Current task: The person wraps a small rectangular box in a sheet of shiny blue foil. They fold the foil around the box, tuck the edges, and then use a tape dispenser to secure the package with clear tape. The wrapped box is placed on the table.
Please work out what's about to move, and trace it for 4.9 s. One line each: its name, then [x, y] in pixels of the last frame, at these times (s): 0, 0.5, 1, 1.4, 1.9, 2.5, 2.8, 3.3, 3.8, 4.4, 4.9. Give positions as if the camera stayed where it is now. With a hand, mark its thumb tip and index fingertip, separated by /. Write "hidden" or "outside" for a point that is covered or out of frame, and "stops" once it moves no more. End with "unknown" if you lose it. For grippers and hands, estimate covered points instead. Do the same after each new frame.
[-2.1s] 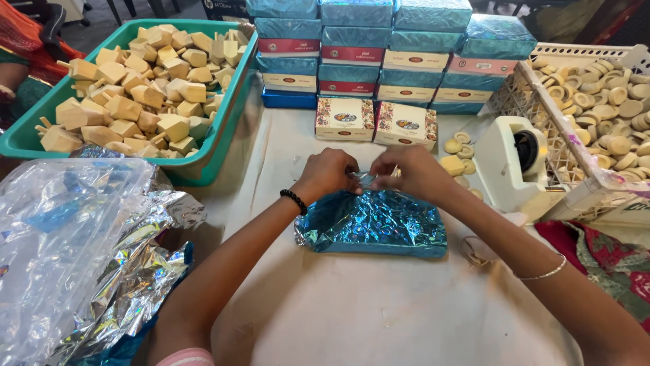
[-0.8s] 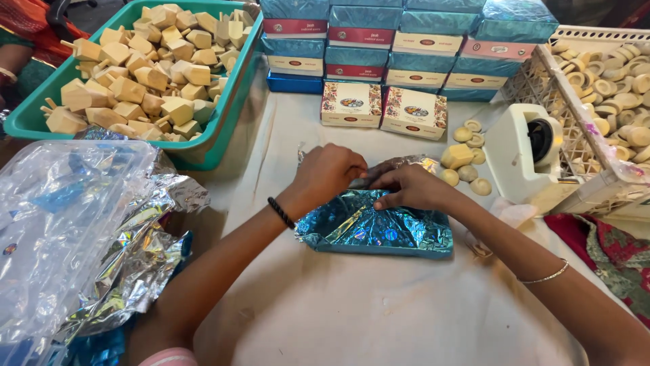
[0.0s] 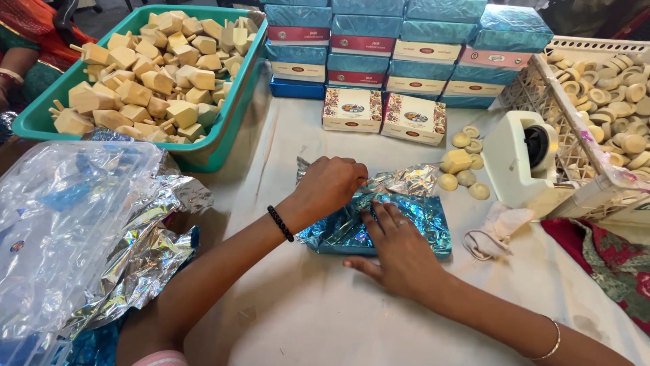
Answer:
left hand: [362, 180]/[361, 181] [372, 184]/[370, 167] [372, 188]/[371, 187] [372, 196]/[369, 197] [370, 209]/[365, 209] [379, 280]/[369, 202] [376, 261]/[366, 203] [371, 254]/[362, 204] [379, 258]/[366, 211] stops
right hand: [349, 261]/[368, 213] [343, 266]/[355, 207] [340, 275]/[356, 206] [342, 275]/[357, 211] [351, 269]/[365, 215] [423, 208]/[400, 183] [445, 230]/[433, 222] [385, 254]/[383, 208] [557, 163]/[555, 154] [574, 169]/[570, 177] [601, 197]/[609, 200]

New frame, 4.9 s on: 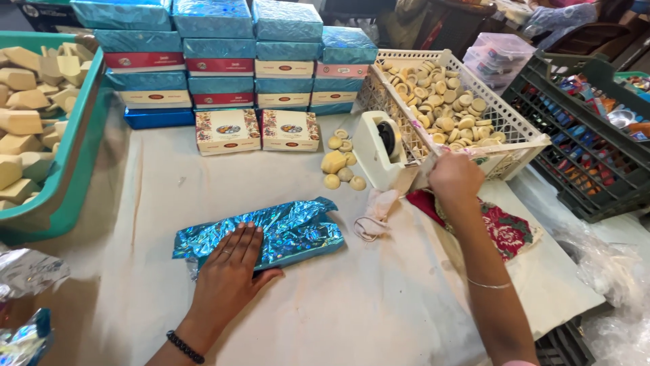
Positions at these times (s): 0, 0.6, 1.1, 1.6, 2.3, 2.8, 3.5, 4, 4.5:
left hand: [282, 274]/[258, 230] [281, 276]/[258, 233] [284, 275]/[259, 233] [285, 275]/[260, 232] [285, 273]/[261, 232] [285, 274]/[260, 231] [186, 225]/[174, 227] [182, 223]/[160, 219] [179, 229]/[160, 214]
right hand: [439, 170]/[444, 171] [276, 217]/[269, 182] [281, 231]/[276, 181] [284, 233]/[278, 188] [284, 233]/[282, 191] [308, 236]/[300, 192] [329, 197]/[327, 188] [329, 196]/[327, 188] [327, 205]/[324, 185]

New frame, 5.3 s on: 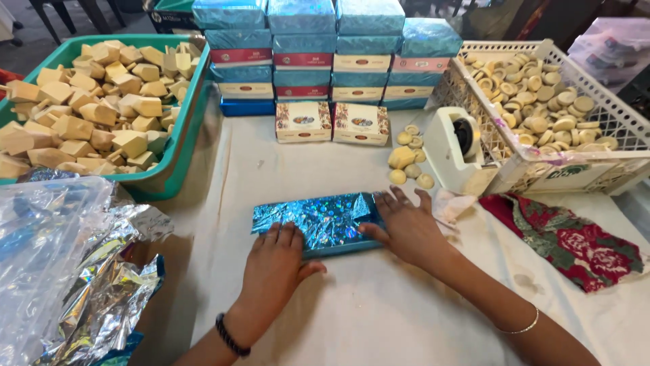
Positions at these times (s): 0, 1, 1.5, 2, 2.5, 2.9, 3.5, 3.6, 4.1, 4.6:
box wrapped in shiny blue foil: [323, 224] [357, 235] [376, 200] [367, 196] [361, 208] [364, 204] [368, 203] [365, 196] stops
left hand: [321, 267]/[294, 233] [337, 265]/[319, 229] [381, 342]/[372, 285] outside/[411, 345] [359, 249]/[314, 202] [358, 190]/[354, 190] [362, 182]/[362, 176] [385, 234]/[377, 216] [381, 230]/[380, 194] [381, 221]/[377, 191]
right hand: [362, 233]/[375, 200] [383, 227]/[371, 222] [400, 210]/[395, 184] [388, 222]/[386, 187] [392, 216]/[386, 183] [382, 185]/[378, 174] [379, 183]/[375, 179] [380, 183]/[375, 180] [412, 115]/[405, 111] [408, 190]/[396, 183]

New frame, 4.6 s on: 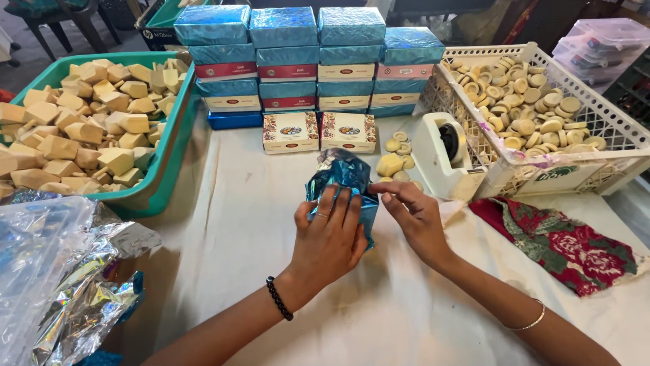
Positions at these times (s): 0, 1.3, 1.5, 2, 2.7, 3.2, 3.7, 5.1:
box wrapped in shiny blue foil: [344, 198] [343, 199] [344, 201] [341, 212] [343, 214] [342, 226] [337, 223] [343, 229]
left hand: [361, 228]/[355, 198] [355, 237]/[351, 200] [353, 236]/[351, 200] [299, 199]/[318, 190] [323, 194]/[329, 186] [324, 201]/[330, 195] [320, 192]/[330, 186] [338, 218]/[331, 206]
right hand: [386, 196]/[375, 190] [367, 198]/[365, 188] [367, 196]/[359, 187] [364, 198]/[353, 184] [364, 200]/[353, 174] [364, 199]/[352, 186] [370, 190]/[357, 177] [383, 203]/[360, 199]

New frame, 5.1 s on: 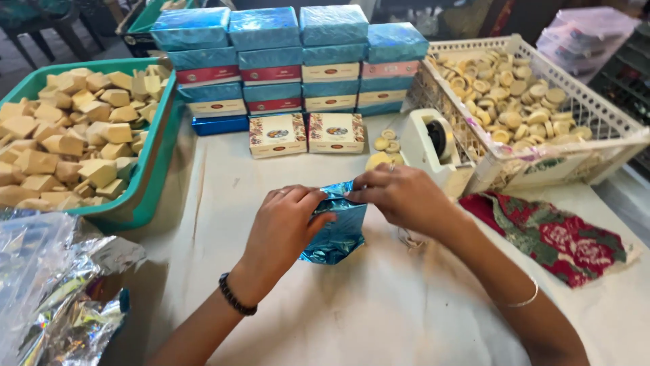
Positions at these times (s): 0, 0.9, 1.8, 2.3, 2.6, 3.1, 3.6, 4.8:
left hand: [330, 213]/[323, 201] [319, 216]/[322, 200] stops
right hand: [374, 196]/[351, 193] [462, 157]/[466, 165] [470, 172]/[479, 175] [468, 175]/[478, 175] [477, 170]/[485, 159] [420, 174]/[418, 189] [345, 204]/[366, 199] [359, 210]/[391, 182]

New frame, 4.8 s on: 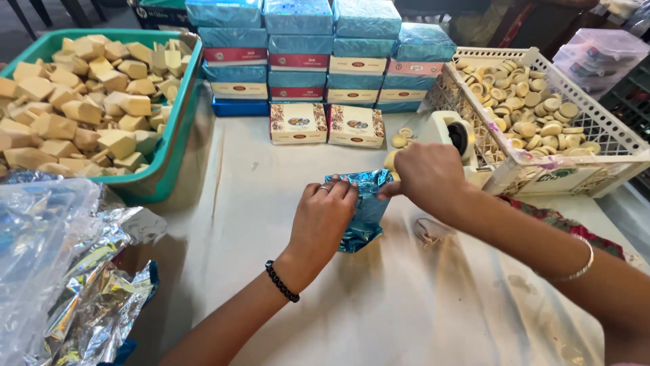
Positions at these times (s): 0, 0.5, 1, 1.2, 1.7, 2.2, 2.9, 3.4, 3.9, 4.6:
box wrapped in shiny blue foil: [363, 208] [341, 191] [344, 185] [341, 185] [342, 185] [344, 186] [343, 190] stops
left hand: [343, 205]/[349, 188] [334, 210]/[320, 169] [326, 228]/[335, 215] [322, 235]/[330, 225] [322, 231]/[322, 225] [334, 231]/[330, 224] [339, 240]/[340, 231] [338, 247]/[341, 234] [339, 245]/[340, 235] [330, 242]/[348, 228]
right hand: [381, 204]/[414, 180] [364, 238]/[385, 228] [369, 231]/[381, 223] [365, 233]/[372, 221] [371, 233]/[369, 228] [370, 236]/[371, 233] [368, 237]/[371, 229] [369, 239]/[362, 217] [373, 238]/[377, 231] [380, 238]/[373, 228]

